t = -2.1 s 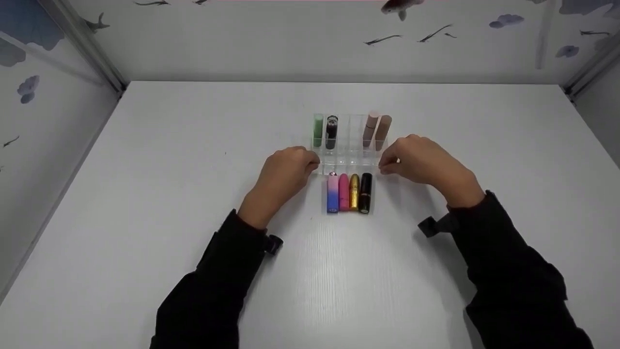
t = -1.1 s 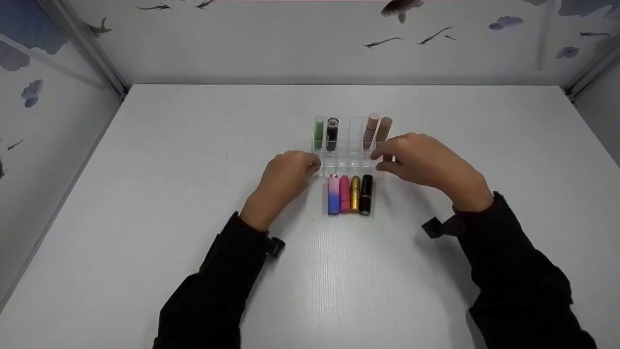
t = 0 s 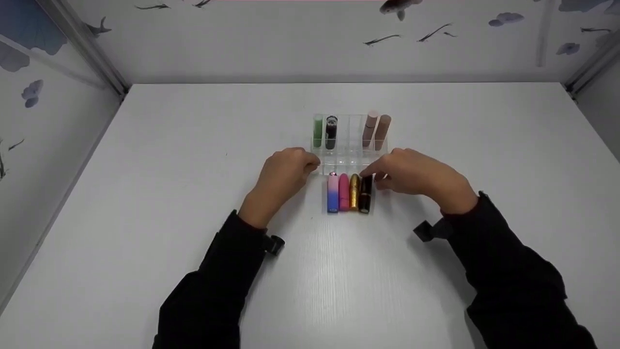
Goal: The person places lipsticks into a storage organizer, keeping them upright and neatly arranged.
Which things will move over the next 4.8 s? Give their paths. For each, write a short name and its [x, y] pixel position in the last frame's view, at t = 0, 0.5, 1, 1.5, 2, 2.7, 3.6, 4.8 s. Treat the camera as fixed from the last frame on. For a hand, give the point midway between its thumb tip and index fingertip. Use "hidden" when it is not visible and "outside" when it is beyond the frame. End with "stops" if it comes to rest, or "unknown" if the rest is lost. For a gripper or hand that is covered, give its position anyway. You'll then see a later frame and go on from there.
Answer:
black lipstick with gold band: [365, 194] [369, 198] [374, 202] [373, 206] [372, 208] [376, 185] [359, 149] [346, 151]
left hand: [322, 167] [322, 168] [322, 168] [322, 168] [322, 168] [322, 168] [333, 159] [337, 158]
right hand: [374, 186] [379, 188] [383, 195] [384, 200] [386, 204] [390, 187] [376, 154] [366, 156]

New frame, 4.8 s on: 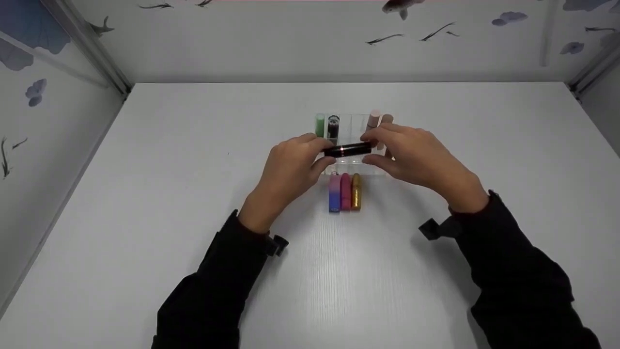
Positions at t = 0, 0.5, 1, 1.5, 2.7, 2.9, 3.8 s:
left hand: [339, 157] [337, 156] [338, 162] [340, 167] [348, 173] [349, 174] [355, 178]
right hand: [368, 155] [370, 154] [371, 152] [368, 151] [367, 145] [366, 143] [361, 143]

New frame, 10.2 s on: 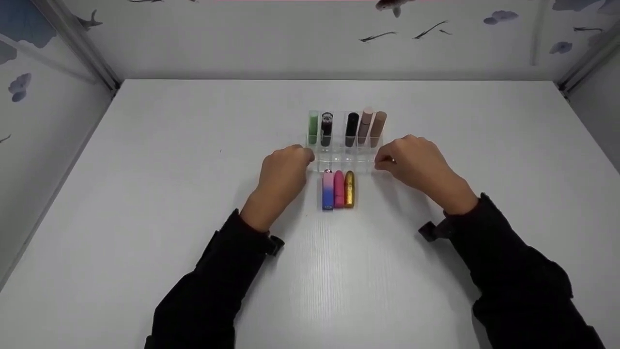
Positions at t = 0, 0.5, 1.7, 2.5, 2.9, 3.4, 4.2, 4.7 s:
pink and blue gradient lipstick: [327, 190] [327, 190] [328, 190] [310, 192] [305, 195] [305, 194] [340, 170] [340, 154]
left hand: [312, 163] [318, 163] [335, 186] [315, 188] [313, 187] [311, 183] [344, 160] [338, 148]

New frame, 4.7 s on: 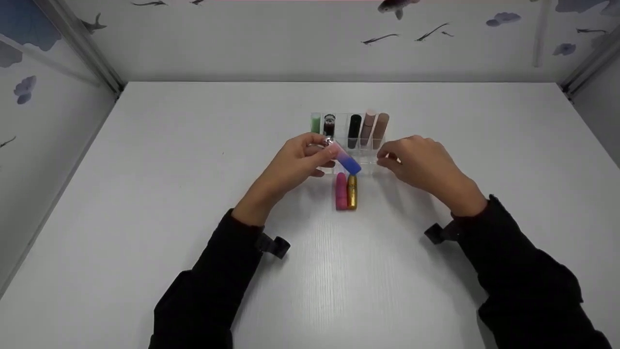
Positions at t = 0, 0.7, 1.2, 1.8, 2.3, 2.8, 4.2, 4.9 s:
pink and blue gradient lipstick: [343, 156] [342, 146] [341, 152] [341, 156] [343, 160] [345, 131] [342, 125] [341, 131]
left hand: [340, 150] [339, 141] [343, 142] [348, 144] [351, 147] [351, 122] [350, 118] [347, 124]
right hand: [382, 164] [360, 160] [357, 174] [353, 183] [353, 187] [371, 169] [384, 169] [384, 169]

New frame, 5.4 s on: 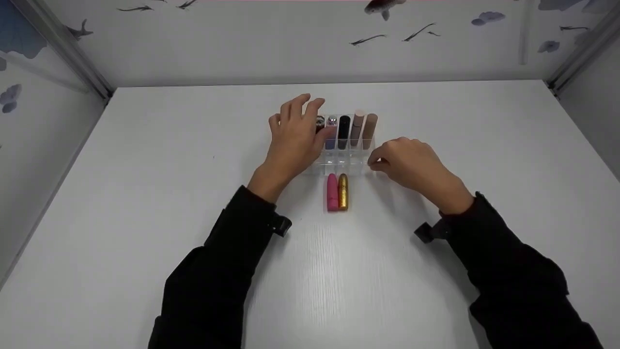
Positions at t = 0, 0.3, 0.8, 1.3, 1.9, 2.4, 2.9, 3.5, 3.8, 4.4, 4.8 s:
gold bullet-shaped lipstick: [343, 192] [343, 192] [343, 192] [343, 192] [343, 192] [343, 192] [343, 193] [351, 196] [354, 197] [357, 192] [355, 169]
left hand: [333, 118] [331, 133] [314, 169] [309, 168] [309, 169] [309, 169] [308, 169] [308, 168] [309, 168] [311, 165] [330, 159]
right hand: [375, 169] [375, 170] [375, 169] [375, 169] [375, 169] [364, 159] [350, 191] [356, 192] [356, 195] [363, 189] [363, 172]

